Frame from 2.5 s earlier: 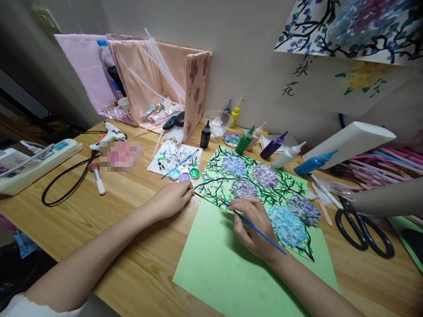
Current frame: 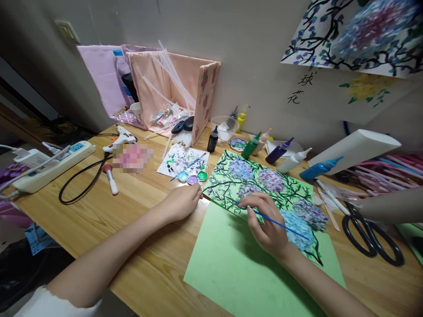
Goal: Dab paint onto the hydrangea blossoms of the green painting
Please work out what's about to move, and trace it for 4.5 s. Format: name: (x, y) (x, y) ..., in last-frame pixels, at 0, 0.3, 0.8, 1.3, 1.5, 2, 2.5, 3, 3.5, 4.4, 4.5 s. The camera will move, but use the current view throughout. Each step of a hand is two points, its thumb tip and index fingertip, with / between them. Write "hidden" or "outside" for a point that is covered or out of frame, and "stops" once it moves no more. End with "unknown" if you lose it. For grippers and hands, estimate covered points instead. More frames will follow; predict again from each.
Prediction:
thin blue paintbrush: (270, 219) (275, 232) (275, 231) (275, 230) (274, 231) (275, 232) (271, 230) (216, 184) (226, 187) (268, 225) (268, 224)
right hand: (249, 210)/(240, 207) (253, 221)/(245, 218) (250, 220)/(244, 218) (250, 219)/(243, 216) (250, 220)/(243, 217) (250, 220)/(243, 218) (248, 216)/(240, 213) (207, 183)/(200, 185) (217, 184)/(208, 185) (248, 215)/(243, 213) (248, 215)/(244, 213)

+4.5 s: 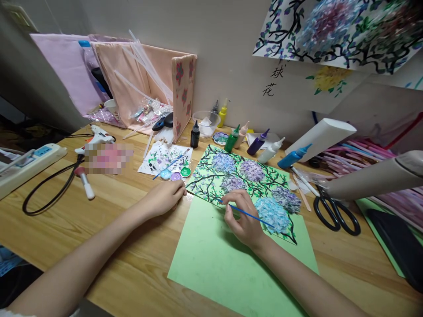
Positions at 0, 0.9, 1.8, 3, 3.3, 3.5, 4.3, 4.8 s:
thin blue paintbrush: (245, 213) (245, 211) (193, 170) (248, 215) stops
right hand: (228, 206)/(223, 205) (228, 204)/(224, 204) (184, 173)/(180, 176) (232, 207)/(226, 205) stops

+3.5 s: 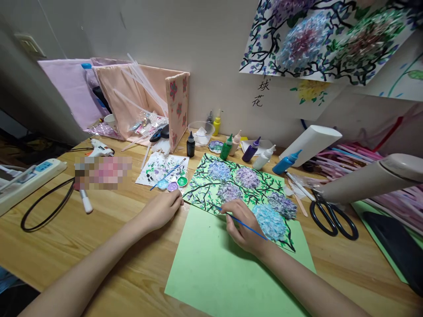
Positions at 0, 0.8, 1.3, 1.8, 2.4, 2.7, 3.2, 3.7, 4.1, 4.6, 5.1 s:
thin blue paintbrush: (243, 225) (245, 225) (244, 224) (243, 224) (234, 193) (192, 167) (188, 174) (190, 171) (188, 174) (233, 170) (234, 182)
right hand: (228, 216)/(220, 215) (228, 215)/(221, 214) (229, 215)/(221, 214) (228, 215)/(221, 214) (213, 187)/(205, 191) (180, 170)/(181, 182) (179, 175)/(178, 183) (180, 173)/(180, 183) (178, 176)/(178, 186) (220, 169)/(215, 179) (222, 180)/(223, 191)

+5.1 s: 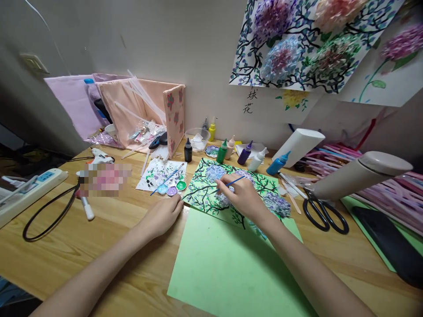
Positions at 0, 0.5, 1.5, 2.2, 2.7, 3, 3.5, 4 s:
thin blue paintbrush: (230, 183) (227, 184) (228, 183) (188, 186) (215, 179) (234, 188) stops
right hand: (219, 182)/(220, 193) (217, 181)/(218, 192) (217, 180)/(218, 192) (179, 187)/(177, 193) (204, 175)/(199, 183) (223, 182)/(227, 197) stops

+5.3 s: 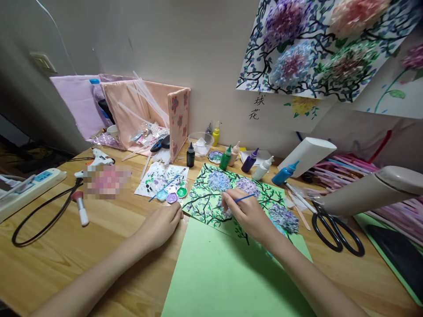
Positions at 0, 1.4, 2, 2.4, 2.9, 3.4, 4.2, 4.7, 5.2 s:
thin blue paintbrush: (236, 200) (186, 192) (227, 188) (224, 189) (223, 191) stops
right hand: (225, 195)/(227, 211) (174, 191)/(176, 201) (215, 184)/(216, 199) (215, 185)/(218, 201) stops

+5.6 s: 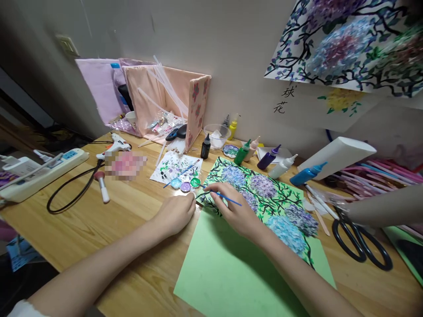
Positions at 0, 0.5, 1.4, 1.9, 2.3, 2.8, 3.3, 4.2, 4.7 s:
thin blue paintbrush: (221, 195) (208, 196) (303, 194) (270, 210) (262, 205) (254, 204) (254, 205) (253, 206) (258, 203)
right hand: (213, 194)/(204, 193) (201, 195)/(192, 194) (287, 188)/(280, 192) (260, 208)/(250, 211) (253, 201)/(246, 207) (246, 201)/(242, 211) (245, 202)/(240, 212) (245, 203)/(240, 211) (247, 200)/(240, 205)

